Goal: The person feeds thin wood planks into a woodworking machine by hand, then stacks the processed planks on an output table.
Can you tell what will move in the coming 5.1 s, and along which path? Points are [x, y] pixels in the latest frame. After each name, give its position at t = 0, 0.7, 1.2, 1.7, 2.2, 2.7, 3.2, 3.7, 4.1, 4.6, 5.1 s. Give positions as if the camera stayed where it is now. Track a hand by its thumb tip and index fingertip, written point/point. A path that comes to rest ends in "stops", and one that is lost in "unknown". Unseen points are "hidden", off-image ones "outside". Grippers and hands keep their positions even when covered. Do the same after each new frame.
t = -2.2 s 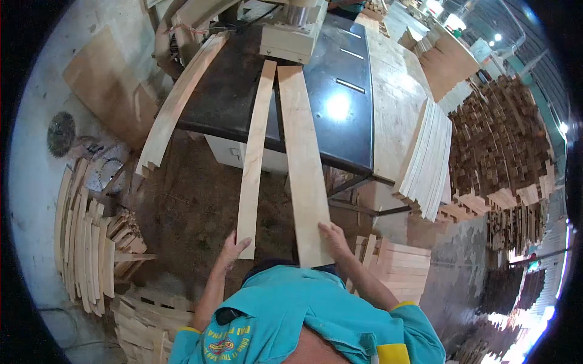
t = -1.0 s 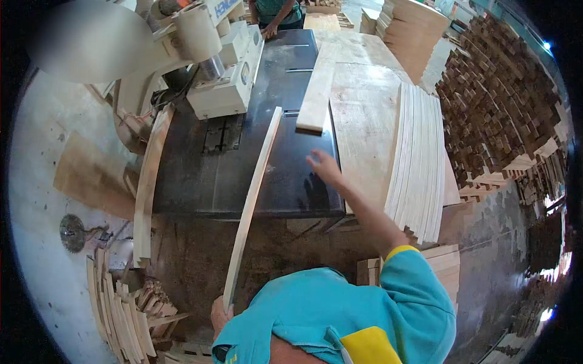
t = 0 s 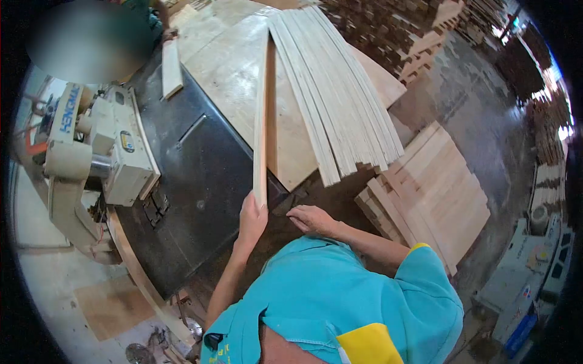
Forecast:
narrow curved wood strip: [261, 114] [292, 102] stops
narrow curved wood strip: hidden [150, 213] [150, 213] [159, 241] [173, 253] [184, 267] [199, 283] [206, 289] [206, 268] [231, 216] [251, 132]
wide pale wood plank: [148, 185] [148, 185] [148, 185] [119, 265] [152, 294] [168, 331] [196, 324] [211, 286] [171, 154] [165, 74] [165, 74]
left hand: [263, 205]/[256, 191] [298, 199]/[294, 183] [227, 248]/[220, 240] [201, 273]/[191, 272] [198, 293]/[190, 295] [224, 312]/[224, 308] [252, 328]/[250, 321] [261, 348]/[255, 348] [254, 336]/[247, 335] [255, 311]/[249, 307] [255, 219]/[249, 209]
right hand: [294, 221]/[291, 215] [322, 201]/[325, 197] [288, 218]/[286, 212] [280, 222]/[280, 217] [273, 237]/[272, 231] [233, 301]/[237, 300] [277, 295]/[281, 298] [288, 270]/[291, 271] [213, 159]/[224, 148] [264, 201]/[259, 188] [297, 217]/[294, 209]

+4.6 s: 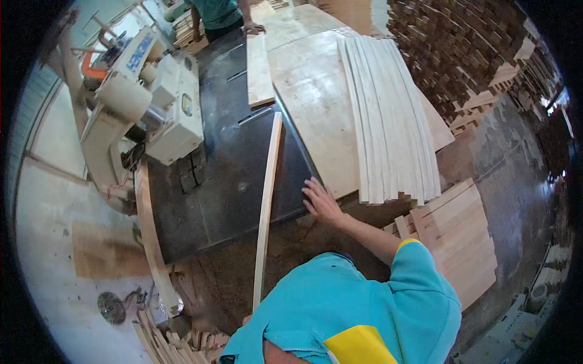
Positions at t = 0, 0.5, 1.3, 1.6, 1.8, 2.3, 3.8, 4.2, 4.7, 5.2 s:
wide pale wood plank: [194, 178] [194, 178] [194, 178] [194, 178] [194, 178] [194, 178] [289, 225] [270, 113] [257, 49] [257, 49]
narrow curved wood strip: [266, 207] [314, 136] [349, 120] stops
narrow curved wood strip: hidden hidden [189, 195] [189, 195] [189, 195] [189, 195] [218, 267] [224, 260] [244, 249] [302, 172]
left hand: [255, 304]/[250, 298] [295, 214]/[292, 203] [306, 261]/[316, 254] [275, 294]/[280, 285] [261, 313]/[262, 304] [215, 298]/[206, 293] [240, 344]/[233, 339] [249, 344]/[246, 342] [244, 335]/[237, 328] [288, 254]/[280, 239]
right hand: [306, 201]/[306, 188] [334, 225]/[334, 216] [328, 226]/[325, 220] [276, 214]/[271, 206] [269, 217]/[266, 205] [270, 234]/[270, 225] [284, 281]/[289, 282] [247, 160]/[260, 155] [356, 295]/[359, 293] [370, 264]/[371, 263]

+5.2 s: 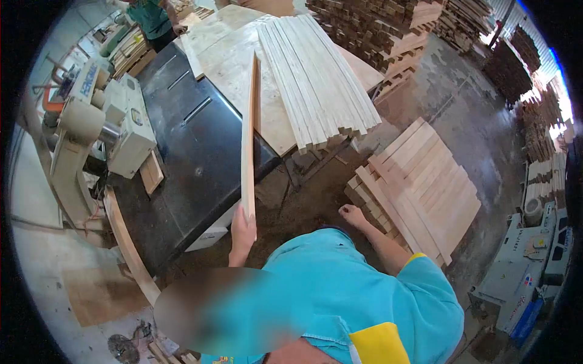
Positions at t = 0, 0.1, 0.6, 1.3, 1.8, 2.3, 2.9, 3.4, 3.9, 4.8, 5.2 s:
wide pale wood plank: [151, 171] [151, 171] [151, 171] [170, 203] [176, 214] [196, 228] [248, 205] [207, 119] [176, 71] [176, 71] hidden
narrow curved wood strip: [248, 141] [258, 124] [279, 89] [276, 86] hidden hidden hidden hidden hidden hidden hidden
narrow curved wood strip: hidden hidden hidden [164, 206] [166, 225] [182, 246] [196, 261] [197, 248] [201, 235] [360, 156] [426, 201]
left hand: [253, 215]/[242, 204] [264, 189]/[252, 177] [291, 134]/[286, 127] [200, 243]/[187, 240] [192, 266]/[184, 264] [218, 287]/[220, 283] [247, 318]/[241, 314] [250, 324]/[244, 325] [246, 309]/[242, 311] [323, 275]/[312, 270] [378, 253]/[376, 240]
right hand: [341, 211]/[342, 210] [349, 210]/[350, 210] [380, 220]/[379, 224] [363, 218]/[364, 219] [364, 244]/[366, 245] [238, 260]/[242, 255] [296, 254]/[299, 253] [204, 166]/[217, 151] [310, 259]/[312, 256] [353, 226]/[357, 200] [424, 201]/[430, 198]

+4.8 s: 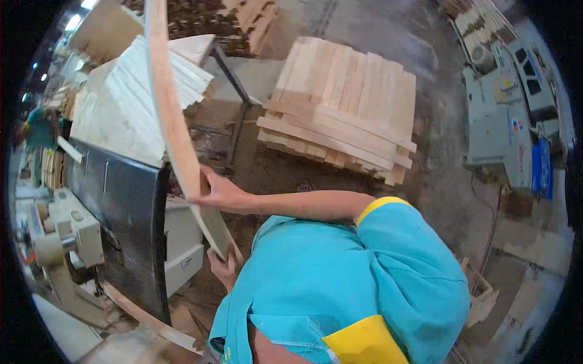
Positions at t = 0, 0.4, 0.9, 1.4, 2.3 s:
narrow curved wood strip: [175, 132] [292, 113] [346, 124] [322, 87] [326, 112]
left hand: [228, 246]/[218, 247] [266, 197]/[259, 185] [263, 224]/[263, 220] [269, 232]/[265, 225] [281, 274]/[278, 273]
right hand: [193, 196]/[201, 166] [285, 115]/[298, 107] [350, 140]/[358, 135] [342, 106]/[347, 91] [347, 132]/[351, 123]

